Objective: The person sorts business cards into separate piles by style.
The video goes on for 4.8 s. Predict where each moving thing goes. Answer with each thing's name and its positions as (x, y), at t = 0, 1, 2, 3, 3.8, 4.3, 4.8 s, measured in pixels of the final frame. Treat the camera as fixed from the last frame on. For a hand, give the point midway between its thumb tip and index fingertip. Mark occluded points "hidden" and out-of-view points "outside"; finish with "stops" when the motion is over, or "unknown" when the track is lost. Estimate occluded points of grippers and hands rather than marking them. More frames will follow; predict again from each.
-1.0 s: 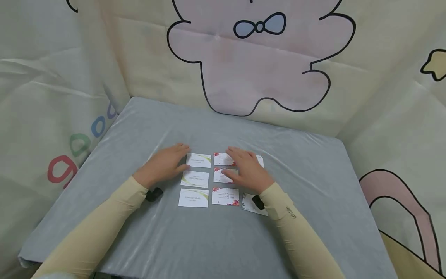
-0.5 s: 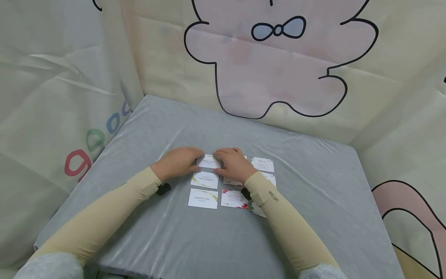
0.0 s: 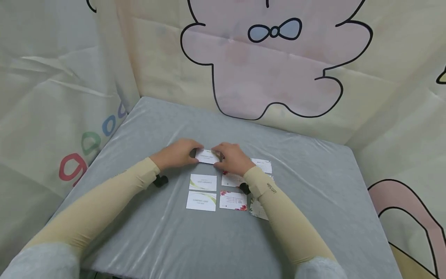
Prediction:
white business card with yellow-green swooshes: (207, 157) (212, 144) (211, 143) hidden hidden hidden hidden
white business card with yellow-green swooshes: (203, 182) (203, 182) (204, 179) (210, 147) stops
left hand: (203, 154) (207, 142) (197, 180) (204, 145) (207, 141) (204, 142) (197, 186)
right hand: (216, 157) (221, 144) (216, 182) (220, 149) (221, 144) (222, 146) (218, 190)

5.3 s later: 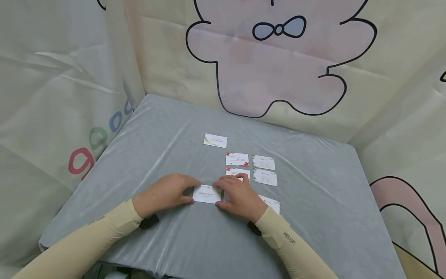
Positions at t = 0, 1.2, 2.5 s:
white business card with yellow-green swooshes: (207, 194) (210, 168) (216, 141)
left hand: (198, 195) (204, 166) (212, 138)
right hand: (218, 196) (221, 170) (223, 142)

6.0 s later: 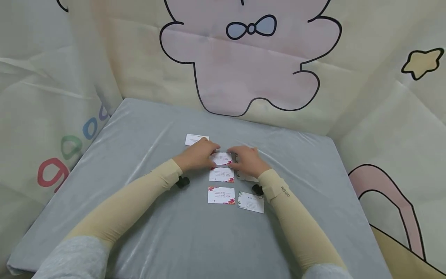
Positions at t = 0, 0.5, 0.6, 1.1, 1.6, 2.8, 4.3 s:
business card with red flowers: (222, 158) (222, 157) (222, 158) (222, 149) (222, 143) (222, 144) hidden
business card with red flowers: (222, 175) (222, 175) (222, 175) (222, 175) (222, 175) (222, 173) (222, 143)
left hand: (221, 157) (217, 159) (216, 158) (218, 148) (218, 142) (217, 174) (218, 142)
right hand: (231, 159) (230, 159) (229, 158) (230, 150) (230, 144) (232, 176) (232, 145)

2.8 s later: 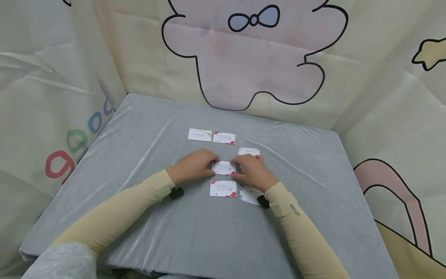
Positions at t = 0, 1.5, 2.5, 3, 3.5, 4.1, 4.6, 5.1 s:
business card with red flowers: (224, 167) (224, 138) (223, 138) (223, 138) (223, 138) (223, 138) (223, 138) hidden
business card with red flowers: (224, 188) (224, 188) (224, 188) (223, 188) (222, 188) (222, 188) (221, 173) (224, 139)
left hand: (219, 168) (221, 137) (220, 147) (220, 191) (215, 190) (216, 191) (217, 172) (220, 140)
right hand: (234, 171) (234, 139) (235, 146) (234, 189) (233, 189) (232, 190) (231, 174) (234, 140)

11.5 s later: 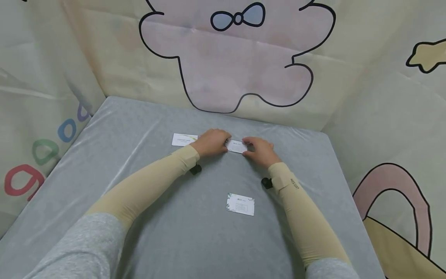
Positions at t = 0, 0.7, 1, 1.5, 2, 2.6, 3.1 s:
business card with green leaves: (240, 204) (240, 204) (240, 204) (242, 203) (242, 199) (237, 179) (238, 150)
left hand: (232, 145) (230, 158) (234, 191) (234, 210) (236, 202) (232, 179) (234, 147)
right hand: (246, 147) (250, 171) (249, 199) (251, 211) (252, 206) (246, 182) (247, 151)

